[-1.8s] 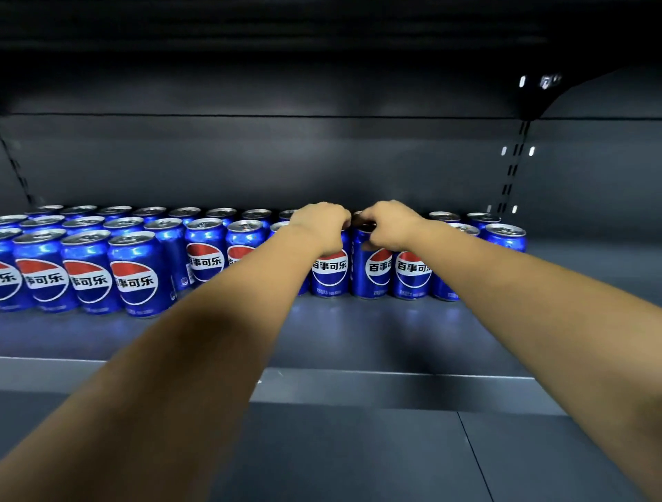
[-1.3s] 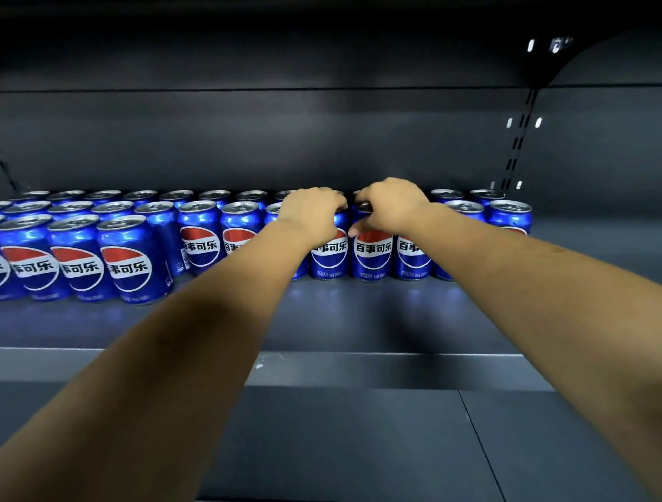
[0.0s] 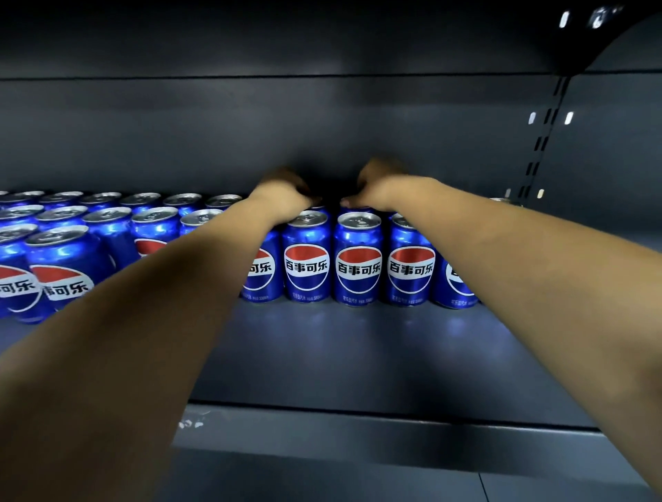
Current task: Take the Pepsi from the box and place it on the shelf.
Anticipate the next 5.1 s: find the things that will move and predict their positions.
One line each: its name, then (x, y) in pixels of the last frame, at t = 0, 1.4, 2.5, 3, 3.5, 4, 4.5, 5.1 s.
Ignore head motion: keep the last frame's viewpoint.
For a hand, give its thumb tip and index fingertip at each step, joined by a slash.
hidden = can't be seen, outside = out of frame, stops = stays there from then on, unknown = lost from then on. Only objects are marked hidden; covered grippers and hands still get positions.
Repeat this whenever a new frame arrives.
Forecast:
blue Pepsi can: (456, 277) (456, 277) (465, 268) (463, 270) (462, 268) (463, 261) stops
left hand: (320, 196)/(312, 195) (380, 250)/(375, 220) (429, 244)/(435, 203) (428, 248)/(433, 206) (427, 245)/(433, 206) (414, 201)/(416, 181) (413, 203)/(406, 192) (414, 186)/(416, 173)
right hand: (337, 203)/(356, 198) (386, 238)/(405, 227) (440, 232)/(450, 219) (436, 232)/(457, 231) (438, 229)/(453, 224) (445, 174)/(465, 181) (427, 208)/(439, 192) (447, 188)/(454, 189)

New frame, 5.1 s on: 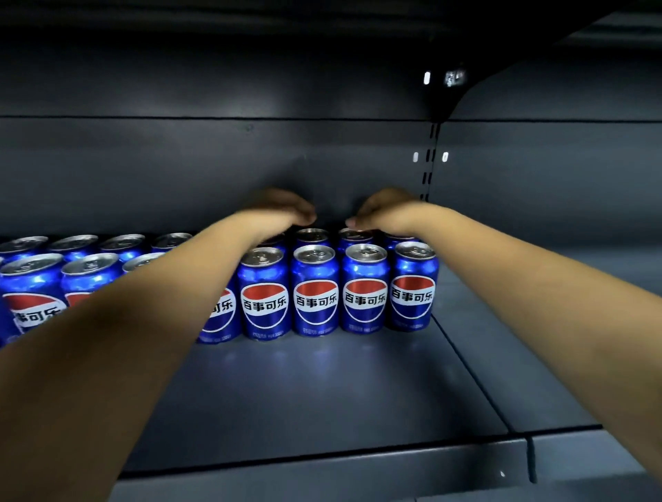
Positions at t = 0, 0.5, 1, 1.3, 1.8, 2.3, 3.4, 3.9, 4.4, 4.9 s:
left hand: (316, 220)/(319, 207) (390, 254)/(392, 253) (389, 261)/(400, 229) (371, 269)/(380, 189) (383, 273)/(410, 215) (374, 333)/(408, 307) (371, 338)/(407, 316) (261, 337)/(314, 326) (251, 319)/(290, 308) (239, 334)/(289, 317)
right hand: (345, 222)/(356, 220) (389, 251)/(412, 249) (391, 251)/(398, 248) (382, 211)/(400, 253) (455, 185)/(417, 210) (443, 239)/(397, 262) (436, 257)/(415, 272) (373, 296)/(365, 269) (340, 320)/(305, 313) (352, 322)/(300, 310)

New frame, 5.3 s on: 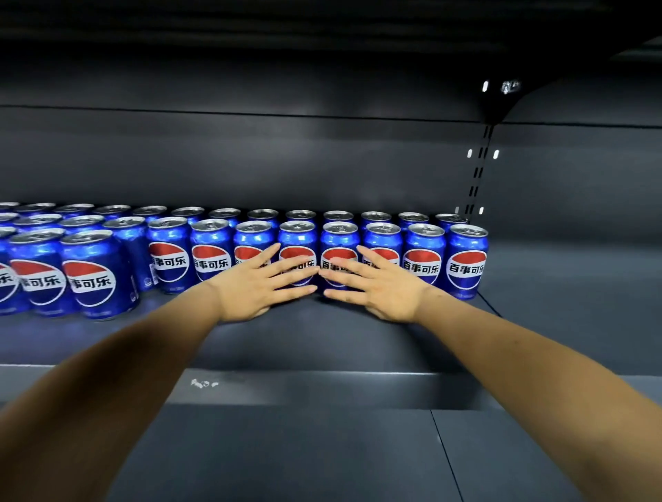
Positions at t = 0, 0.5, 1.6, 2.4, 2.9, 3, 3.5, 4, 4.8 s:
left hand: (275, 294)/(318, 274) (269, 296)/(305, 275) (185, 299)/(238, 266) (170, 301)/(213, 265) (148, 303)/(185, 267) (149, 304)/(180, 267) (156, 297)/(173, 257) (163, 306)/(186, 265) (374, 307)/(407, 279)
right hand: (359, 293)/(328, 280) (370, 296)/(337, 278) (316, 303)/(285, 286) (298, 300)/(270, 278) (296, 309)/(268, 287) (287, 311)/(250, 291) (226, 298)/(205, 280) (241, 298)/(206, 274) (429, 236)/(424, 218)

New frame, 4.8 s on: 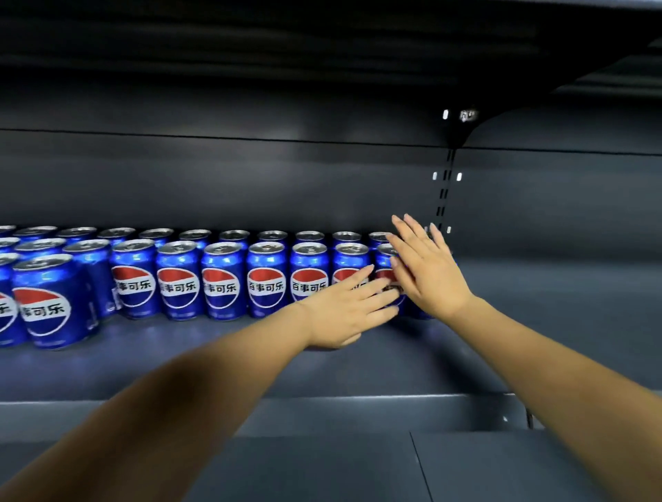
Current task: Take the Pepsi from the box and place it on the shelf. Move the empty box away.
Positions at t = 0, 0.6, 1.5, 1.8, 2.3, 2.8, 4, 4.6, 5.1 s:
left hand: (344, 328)/(375, 299) (410, 321)/(442, 304) (418, 316)/(432, 302) (413, 318)/(431, 302) (381, 333)/(413, 311) (248, 337)/(292, 304) outside outside outside
right hand: (393, 257)/(390, 239) (449, 225)/(437, 239) (443, 241)/(413, 253) (444, 243)/(424, 258) (442, 253)/(441, 264) (359, 271)/(374, 237) outside outside outside

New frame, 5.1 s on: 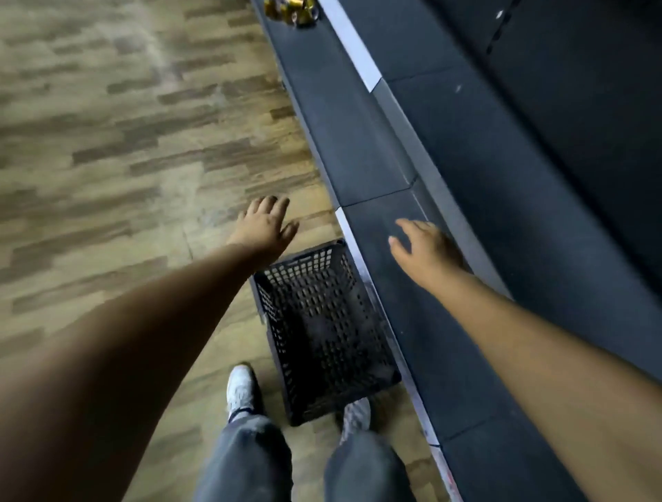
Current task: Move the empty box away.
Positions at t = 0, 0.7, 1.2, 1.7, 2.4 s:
black plastic crate: (325, 329) (325, 329) (318, 321) (316, 324) (295, 324)
left hand: (297, 220)/(286, 193) (256, 345)/(247, 340) (274, 346)/(274, 341) (265, 343)/(265, 344) (206, 315)/(214, 322)
right hand: (392, 234)/(399, 217) (369, 303)/(372, 301) (366, 315)/(371, 309) (364, 312)/(368, 312) (363, 271)/(370, 270)

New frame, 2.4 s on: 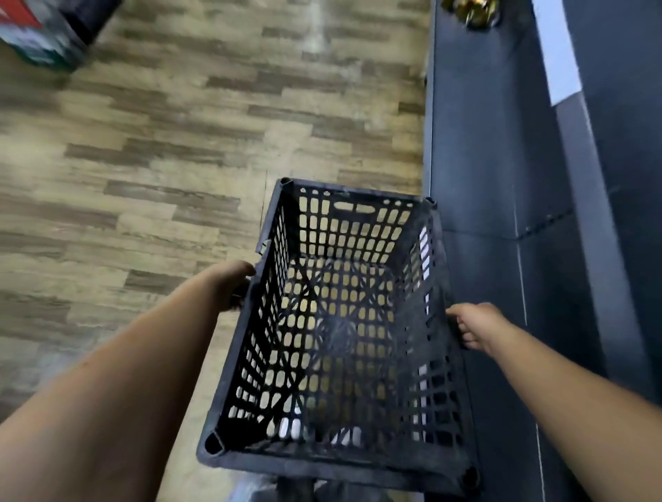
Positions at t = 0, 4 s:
black plastic crate: (341, 333) outside
right hand: (445, 311)/(457, 316) outside

